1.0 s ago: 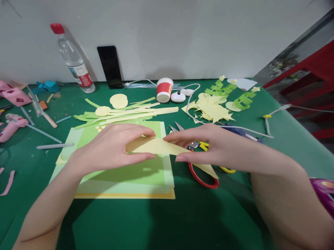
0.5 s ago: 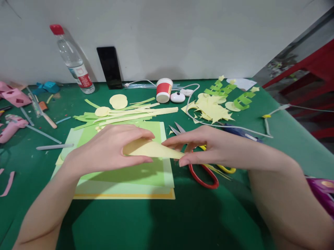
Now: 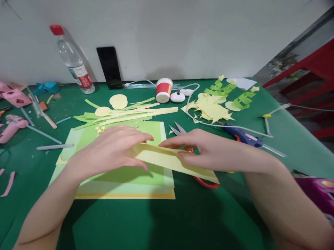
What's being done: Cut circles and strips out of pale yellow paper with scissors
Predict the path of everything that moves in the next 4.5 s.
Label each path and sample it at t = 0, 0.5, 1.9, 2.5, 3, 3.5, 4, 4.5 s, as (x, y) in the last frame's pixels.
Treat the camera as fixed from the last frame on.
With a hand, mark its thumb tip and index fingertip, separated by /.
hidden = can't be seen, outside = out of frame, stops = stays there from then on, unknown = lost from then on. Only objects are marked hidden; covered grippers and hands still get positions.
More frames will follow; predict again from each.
long pale yellow paper sheet: (168, 158) (156, 134) (170, 136) (171, 146) (170, 143) (162, 155) (145, 178) (157, 164)
left hand: (150, 165)/(150, 142) (128, 128)/(121, 136) (167, 158)/(169, 127) (170, 165)/(171, 140) unknown
right hand: (177, 154)/(157, 154) (195, 129)/(192, 136) (177, 146)/(194, 171) (182, 149)/(178, 158) (186, 142)/(185, 152) (190, 152)/(191, 158) (183, 149)/(180, 162) (199, 130)/(195, 141)

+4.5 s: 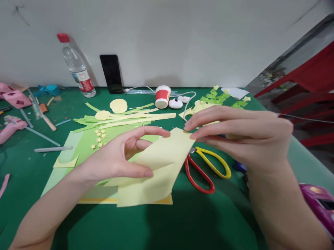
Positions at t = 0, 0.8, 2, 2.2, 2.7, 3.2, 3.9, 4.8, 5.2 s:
long pale yellow paper sheet: (157, 168) (175, 139) (147, 187) (143, 185) (146, 178) (172, 136) (197, 143) (193, 152) (178, 148)
left hand: (157, 175)/(169, 137) (135, 153)/(140, 152) (167, 167)/(166, 176) (169, 163)/(155, 179) (164, 157)/(151, 174) (147, 146)/(148, 152) (141, 132)/(144, 126) (136, 130)/(139, 133) (154, 147)/(151, 148)
right hand: (196, 136)/(192, 147) (237, 99)/(244, 98) (167, 158)/(170, 168) (173, 149)/(175, 164) (183, 136)/(182, 147) (205, 117)/(198, 110) (181, 140)/(178, 147) (180, 144)/(176, 154) (172, 141)/(170, 145)

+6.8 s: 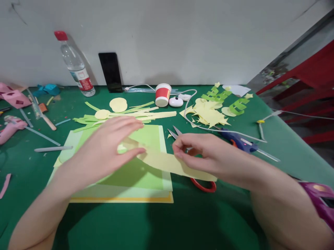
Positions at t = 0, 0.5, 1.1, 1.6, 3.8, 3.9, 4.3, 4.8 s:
long pale yellow paper sheet: (163, 161) (163, 167) (138, 151) (157, 163) (174, 147) (178, 143) (199, 135) (186, 126)
left hand: (145, 154)/(144, 133) (158, 160)/(151, 170) (130, 146)/(126, 153) (155, 159)/(151, 166) (142, 140)/(143, 145) (137, 137)/(138, 142) (130, 117)/(132, 110) (165, 160)/(162, 132)
right hand: (178, 154)/(180, 163) (168, 160)/(167, 167) (206, 139)/(213, 151) (162, 154)/(159, 160) unknown

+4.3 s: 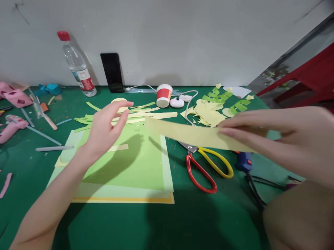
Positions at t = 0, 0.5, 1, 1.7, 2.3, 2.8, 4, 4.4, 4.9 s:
long pale yellow paper sheet: (201, 136) (189, 127) (182, 133) (175, 140) (170, 126) (172, 136) (168, 148) (164, 152) (181, 150)
left hand: (132, 117)/(134, 111) (167, 160)/(164, 133) (171, 170)/(160, 146) (163, 150)/(165, 138) (145, 133)/(151, 122) (157, 147)/(154, 141) (153, 153)/(151, 157) (157, 157)/(157, 162) (142, 149)/(166, 139)
right hand: (222, 131)/(219, 136) (237, 84)/(196, 120) (168, 152)/(163, 132) (171, 150)/(161, 137) (171, 128)/(163, 124) (177, 135)/(172, 135) (187, 142)/(183, 150) (173, 149)/(168, 154) (179, 145)/(176, 155)

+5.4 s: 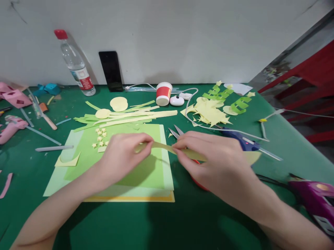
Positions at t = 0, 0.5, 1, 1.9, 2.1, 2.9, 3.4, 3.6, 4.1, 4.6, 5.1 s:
long pale yellow paper sheet: (188, 153) (174, 144) (175, 160) (157, 145) (139, 138) (163, 122) (155, 131) (154, 130) (161, 131) (116, 93) (127, 105)
scissors with red and yellow handles: (195, 158) (195, 158) (195, 158) (195, 158) (195, 158) (195, 158) (195, 158) (202, 155) (237, 161) hidden hidden
left hand: (148, 144)/(151, 147) (154, 144)/(153, 141) (163, 161)/(157, 166) (125, 141)/(125, 147) (125, 139)/(123, 143) (166, 146)/(169, 145) (160, 143)/(164, 153) (159, 142)/(162, 148) (162, 140)/(161, 150) (124, 99)/(131, 118) (131, 110)/(135, 125)
right hand: (179, 147)/(175, 157) (180, 139)/(175, 145) (172, 155)/(171, 163) (221, 134)/(230, 146) (208, 126)/(203, 124) (162, 127)/(162, 127) (193, 145)/(187, 142) (198, 163)/(196, 150) (215, 150)/(204, 154) (215, 175)/(201, 134) (200, 177)/(168, 167)

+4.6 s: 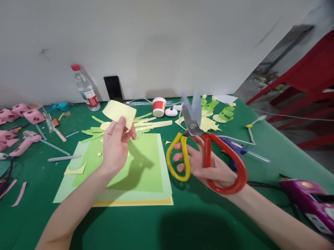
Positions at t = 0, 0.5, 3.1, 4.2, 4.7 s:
long pale yellow paper sheet: (120, 112) (127, 119) (133, 125) (147, 135) (148, 136)
scissors with red and yellow handles: (197, 139) (171, 161) hidden (174, 165) (176, 168)
left hand: (125, 116)/(130, 129) (130, 123)/(134, 134) (137, 128)/(135, 141) (157, 153)/(152, 167) (155, 155)/(150, 169)
right hand: (195, 170)/(185, 139) (183, 171)/(160, 165) unknown

